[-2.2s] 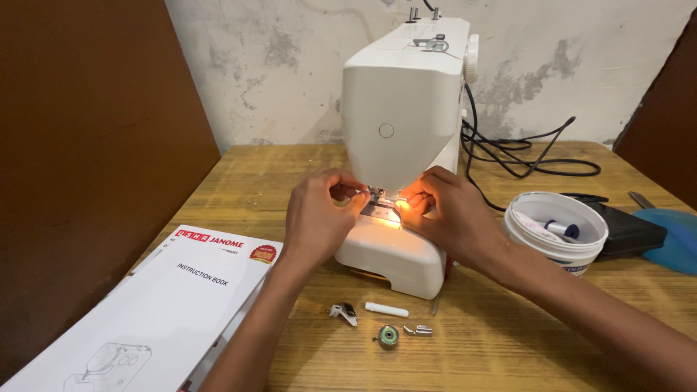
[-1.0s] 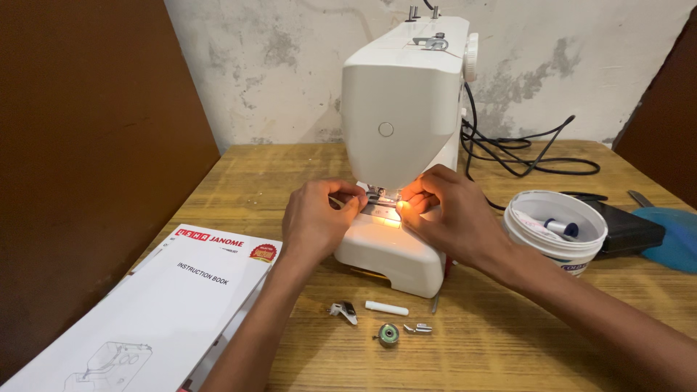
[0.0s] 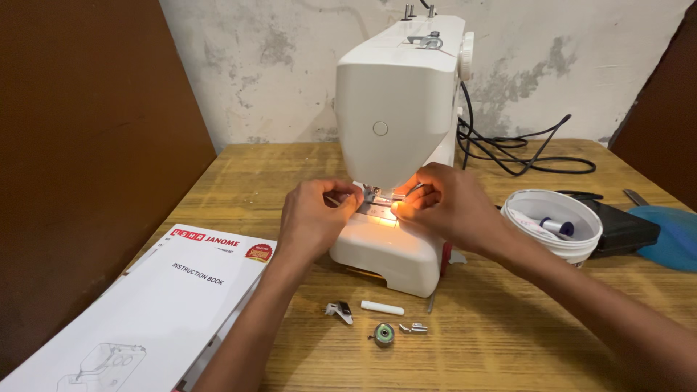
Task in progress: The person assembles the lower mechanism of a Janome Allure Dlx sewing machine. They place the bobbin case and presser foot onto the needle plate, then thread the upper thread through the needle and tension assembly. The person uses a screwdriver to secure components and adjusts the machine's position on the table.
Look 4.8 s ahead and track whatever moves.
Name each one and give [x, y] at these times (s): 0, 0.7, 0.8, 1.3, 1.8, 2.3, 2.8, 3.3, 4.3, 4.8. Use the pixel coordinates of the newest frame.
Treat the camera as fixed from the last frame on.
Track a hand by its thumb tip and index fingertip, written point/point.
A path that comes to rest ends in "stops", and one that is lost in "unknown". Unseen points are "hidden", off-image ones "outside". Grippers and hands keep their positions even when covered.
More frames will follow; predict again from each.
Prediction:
left hand: [356, 201]/[353, 196] [359, 189]/[354, 189] [360, 191]/[357, 182] [359, 192]/[358, 186] [354, 195]/[357, 181] [351, 191]/[357, 180] [353, 166]/[364, 139] [356, 166]/[371, 154] [374, 168]/[378, 163] [358, 155]/[369, 143]
right hand: [400, 214]/[404, 195] [411, 204]/[409, 179] [403, 209]/[401, 172] [405, 213]/[404, 188] [416, 204]/[415, 171] [390, 225]/[399, 178] [394, 222]/[400, 193] stops

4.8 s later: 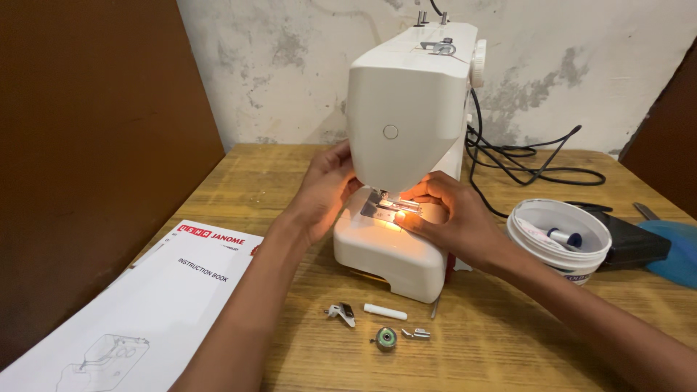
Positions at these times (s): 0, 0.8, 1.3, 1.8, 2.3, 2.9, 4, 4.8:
left hand: [367, 157]/[379, 146] [385, 157]/[386, 151] [381, 154]/[383, 147] [384, 145]/[386, 138] [378, 142]/[386, 138] [377, 143]/[383, 139] [378, 156]/[382, 155] [374, 166]/[379, 173]

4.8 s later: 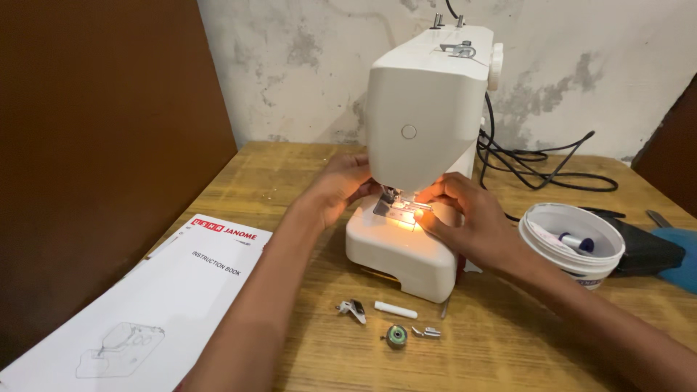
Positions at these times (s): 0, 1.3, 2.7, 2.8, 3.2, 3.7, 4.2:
left hand: [387, 165]/[392, 171] [379, 191]/[377, 189] [381, 190]/[378, 190] [377, 190]/[376, 188] [358, 153]/[375, 161] [376, 106]/[396, 118] [377, 123]/[397, 133]
right hand: [420, 219]/[425, 198] [425, 219]/[430, 201] [426, 220]/[435, 208] [427, 220]/[432, 207] [425, 218]/[439, 202] [440, 217]/[444, 206] [444, 218]/[446, 205]

